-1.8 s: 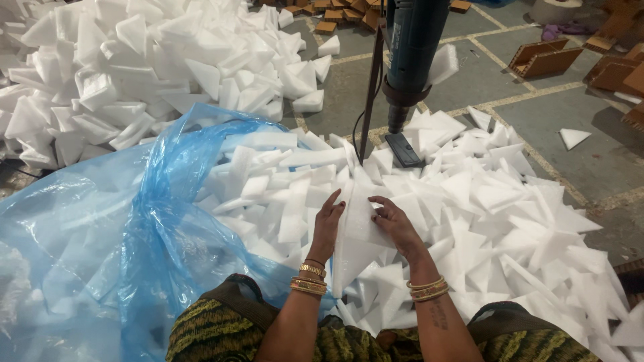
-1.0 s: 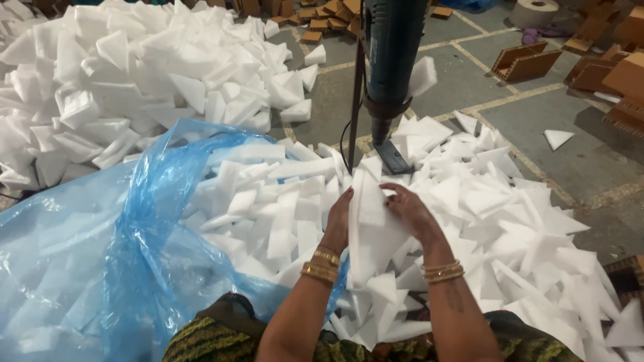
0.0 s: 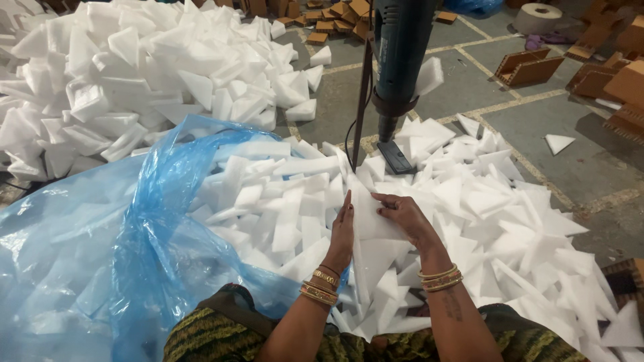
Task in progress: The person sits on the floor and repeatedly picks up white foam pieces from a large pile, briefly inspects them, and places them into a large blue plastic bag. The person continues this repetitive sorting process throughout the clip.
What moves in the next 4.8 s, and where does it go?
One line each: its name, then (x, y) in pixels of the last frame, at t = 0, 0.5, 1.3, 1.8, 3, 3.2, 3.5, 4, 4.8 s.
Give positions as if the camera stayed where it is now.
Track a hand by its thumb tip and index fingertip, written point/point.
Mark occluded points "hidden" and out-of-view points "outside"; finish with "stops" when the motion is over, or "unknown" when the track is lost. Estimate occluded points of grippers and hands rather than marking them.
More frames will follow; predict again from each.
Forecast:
white foam corner piece: (374, 233) (372, 247) (367, 228) (375, 223) (377, 239) (372, 241) (370, 242) (373, 224) (372, 192)
left hand: (352, 208)/(352, 192) (358, 216)/(357, 196) (347, 221)/(350, 212) (368, 229)/(357, 196) (380, 245)/(367, 210) (376, 245)/(365, 210) (369, 242)/(363, 212) (373, 221)/(369, 193) (370, 184)/(368, 159)
right hand: (378, 211)/(372, 195) (401, 204)/(386, 193) (408, 198)/(402, 186) (407, 200)/(404, 192) (387, 211)/(382, 203) (383, 212)/(377, 207) (381, 213)/(375, 208) (390, 194)/(382, 187) (386, 161)/(375, 154)

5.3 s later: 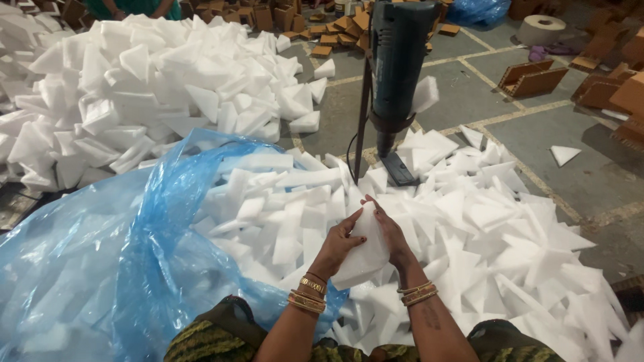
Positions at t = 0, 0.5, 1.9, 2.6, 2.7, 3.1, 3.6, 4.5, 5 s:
white foam corner piece: (364, 247) (370, 253) (345, 217) (363, 237) (367, 241) (373, 248) (373, 237) (370, 223) (370, 254)
left hand: (365, 239)/(363, 210) (371, 250)/(374, 216) (323, 212)/(324, 193) (356, 243)/(352, 207) (361, 247)/(358, 211) (370, 256)/(368, 218) (368, 239)/(368, 207) (366, 219)/(366, 195) (368, 249)/(370, 221)
right hand: (377, 211)/(366, 197) (398, 206)/(374, 192) (358, 243)/(360, 209) (387, 214)/(380, 203) (386, 216)/(381, 205) (386, 220)/(379, 208) (389, 205)/(382, 197) (380, 188)/(367, 180) (393, 209)/(371, 201)

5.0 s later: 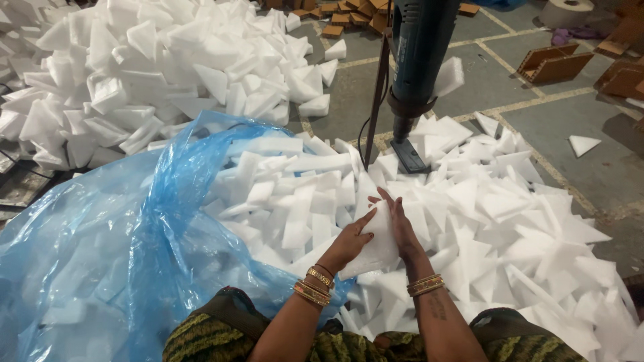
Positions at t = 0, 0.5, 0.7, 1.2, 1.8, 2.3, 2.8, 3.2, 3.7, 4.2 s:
white foam corner piece: (374, 241) (375, 247) (368, 223) (355, 203) (357, 203) (368, 153) (352, 191) (344, 195) (353, 201) (351, 203)
left hand: (372, 236)/(376, 209) (374, 239)/(381, 213) (362, 219)/(360, 189) (352, 203)/(352, 197) (352, 201)/(355, 197) (365, 146)/(367, 154) (354, 196)/(353, 205) (348, 203)/(352, 204) stops
right hand: (399, 197)/(377, 189) (415, 194)/(385, 183) (421, 197)/(394, 184) (379, 217)/(374, 199) (385, 211)/(377, 196) (416, 199)/(403, 189) (386, 205)/(381, 184) (378, 216)/(374, 188) (410, 210)/(376, 191) (407, 206)/(376, 196)

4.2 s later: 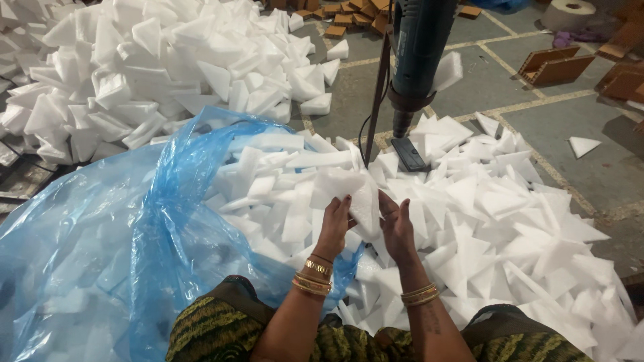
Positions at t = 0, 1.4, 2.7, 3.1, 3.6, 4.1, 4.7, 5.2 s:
white foam strip: hidden (324, 251) (328, 228) (338, 217) (340, 226) (346, 233) (337, 233) (345, 232)
white foam triangle: hidden hidden (374, 216) (357, 207) (366, 211) (370, 213) stops
left hand: (348, 198)/(355, 201) (317, 240)/(307, 222) (320, 197)/(321, 192) (325, 190)/(335, 184) (342, 199)/(344, 188) (358, 212)/(353, 193) (342, 204)/(345, 194) (349, 207)/(350, 194)
right hand: (406, 200)/(375, 191) (381, 277)/(391, 266) (389, 220)/(388, 209) (359, 231)/(355, 215) (378, 216)/(378, 198) (383, 218)/(381, 200) (389, 221)/(382, 218) (379, 221)/(375, 202)

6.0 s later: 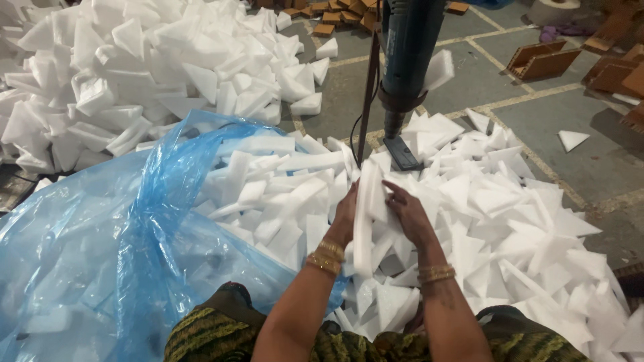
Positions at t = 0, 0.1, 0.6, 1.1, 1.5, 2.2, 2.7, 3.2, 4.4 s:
white foam strip: (363, 219) (370, 199) (365, 210) (348, 235) (338, 219) (318, 216) (322, 220) (320, 225) (344, 243)
white foam triangle: (378, 197) (386, 179) (381, 183) (375, 214) (358, 207) (344, 227) (348, 233) (339, 243) (360, 256)
left hand: (357, 187)/(368, 179) (365, 170)/(376, 167) (362, 177)/(369, 167) (349, 205)/(352, 186) (328, 201)/(326, 188) (310, 203)/(312, 188) (315, 201)/(319, 192) (319, 207)/(316, 198) (356, 224)/(350, 207)
right hand: (388, 202)/(384, 183) (394, 184)/(388, 167) (395, 188)/(389, 171) (377, 212)/(373, 194) (370, 216)/(370, 199) (377, 276)/(380, 257) (382, 315)/(384, 286) (394, 264)/(400, 255) (401, 207)/(412, 202)

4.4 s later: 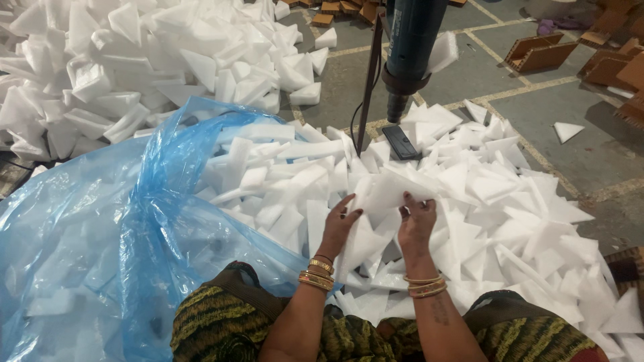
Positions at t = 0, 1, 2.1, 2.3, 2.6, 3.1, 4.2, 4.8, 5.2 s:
white foam strip: (348, 229) (356, 227) (379, 180) (386, 171) (372, 199) (361, 222) (368, 237) (392, 213) (391, 224)
white foam triangle: (364, 242) (376, 247) (399, 199) (405, 184) (392, 217) (383, 241) (351, 201) (370, 198) (375, 214)
white foam triangle: (394, 191) (379, 210) (401, 160) (407, 145) (393, 177) (383, 200) hidden hidden hidden
left hand: (361, 211)/(354, 195) (359, 207)/(360, 192) (379, 150)/(387, 148) (384, 135)/(392, 133) (372, 173)/(374, 158) (365, 201)/(360, 180) (367, 224)/(379, 214) (364, 213)/(356, 184) (375, 220)/(369, 191)
right hand: (405, 194)/(416, 190) (386, 207)/(385, 193) (410, 159)/(405, 148) (417, 141)/(411, 132) (404, 170)/(398, 155) (386, 193)/(382, 176) (403, 190)/(388, 182) (421, 184)/(425, 172) (398, 190)/(394, 179)

